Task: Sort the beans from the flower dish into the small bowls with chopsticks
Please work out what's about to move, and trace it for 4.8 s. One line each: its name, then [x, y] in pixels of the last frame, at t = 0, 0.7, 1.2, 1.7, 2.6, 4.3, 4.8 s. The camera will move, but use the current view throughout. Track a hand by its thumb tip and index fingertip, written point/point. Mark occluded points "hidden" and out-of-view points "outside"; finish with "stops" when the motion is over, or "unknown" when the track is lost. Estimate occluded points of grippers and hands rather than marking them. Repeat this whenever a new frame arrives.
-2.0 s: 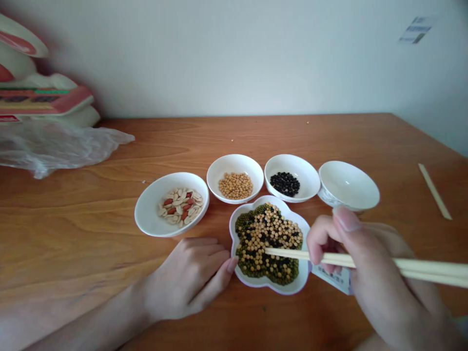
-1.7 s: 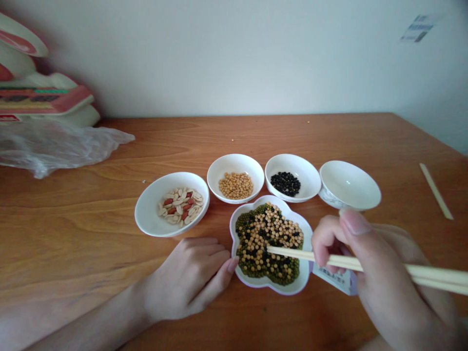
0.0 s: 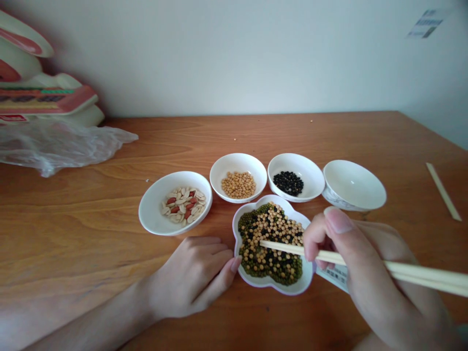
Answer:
pair of wooden chopsticks: hidden [360, 263] [360, 259] [360, 254] [357, 237] hidden [356, 241]

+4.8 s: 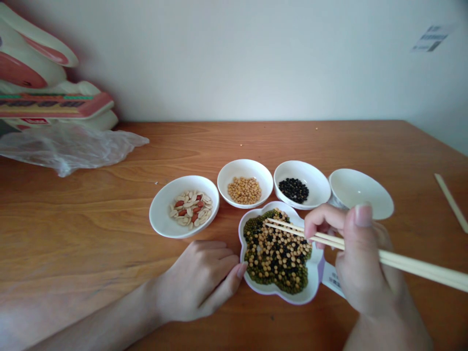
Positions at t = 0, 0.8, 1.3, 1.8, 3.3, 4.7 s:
right hand: [357, 207]/[312, 248] [344, 211]/[307, 248] [342, 210]/[306, 249] [356, 212]/[307, 248] [419, 232]/[315, 244] [353, 215]/[304, 252]

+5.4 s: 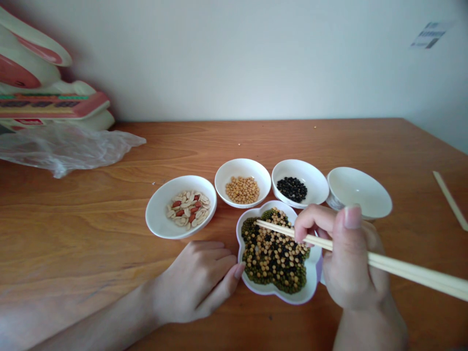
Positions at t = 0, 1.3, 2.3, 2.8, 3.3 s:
right hand: [345, 210]/[302, 250] [348, 215]/[305, 252] [352, 209]/[309, 246] [455, 237]/[325, 247] unknown

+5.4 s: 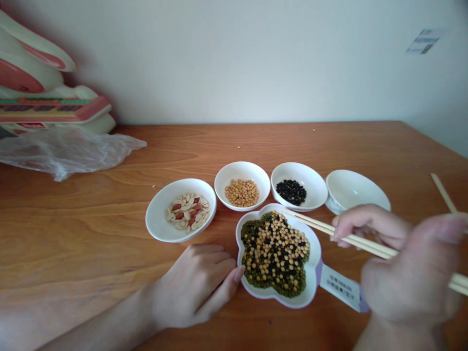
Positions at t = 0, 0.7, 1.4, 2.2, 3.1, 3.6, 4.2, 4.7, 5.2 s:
pair of wooden chopsticks: [373, 248] [372, 253] [371, 255] [368, 254] [369, 255] [369, 254] [365, 248] [362, 245] [359, 263]
right hand: [456, 224]/[338, 244] [416, 226]/[339, 255] [383, 218]/[327, 252] [396, 221]/[328, 253] [369, 216]/[320, 253] [373, 215]/[321, 252] outside/[339, 244] [444, 223]/[325, 242] [363, 225]/[317, 267]

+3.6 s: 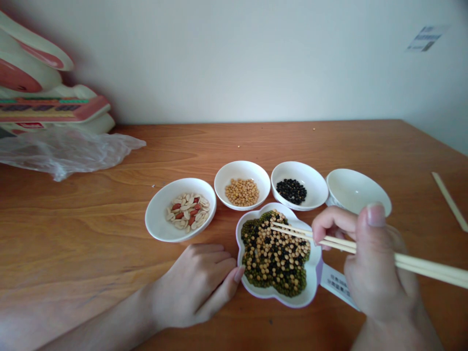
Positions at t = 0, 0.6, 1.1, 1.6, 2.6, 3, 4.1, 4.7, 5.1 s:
pair of wooden chopsticks: [369, 253] [365, 247] [361, 243] [358, 261] [359, 259] stops
right hand: [373, 213]/[321, 251] outside/[338, 243] [444, 221]/[324, 241] [362, 223]/[316, 266] [352, 220]/[311, 262] [340, 216]/[307, 261] [344, 220]/[308, 261] [338, 218]/[305, 258] [340, 215]/[306, 254]

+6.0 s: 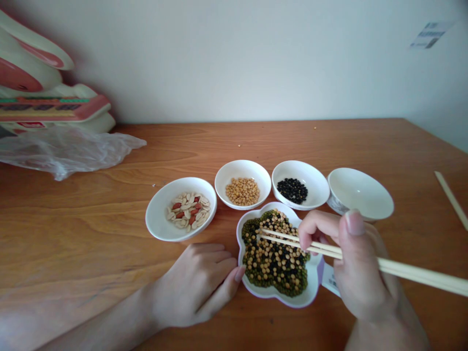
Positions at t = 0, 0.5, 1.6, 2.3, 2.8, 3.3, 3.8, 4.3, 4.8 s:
pair of wooden chopsticks: [363, 260] [363, 259] [361, 247] [371, 262] [371, 260] [365, 260] stops
right hand: [343, 216]/[308, 258] [344, 214]/[308, 257] outside/[332, 242] [382, 225]/[324, 261] [379, 223]/[326, 260] [360, 221]/[311, 254] [343, 216]/[308, 254] [337, 217]/[308, 255] [337, 215]/[307, 254]

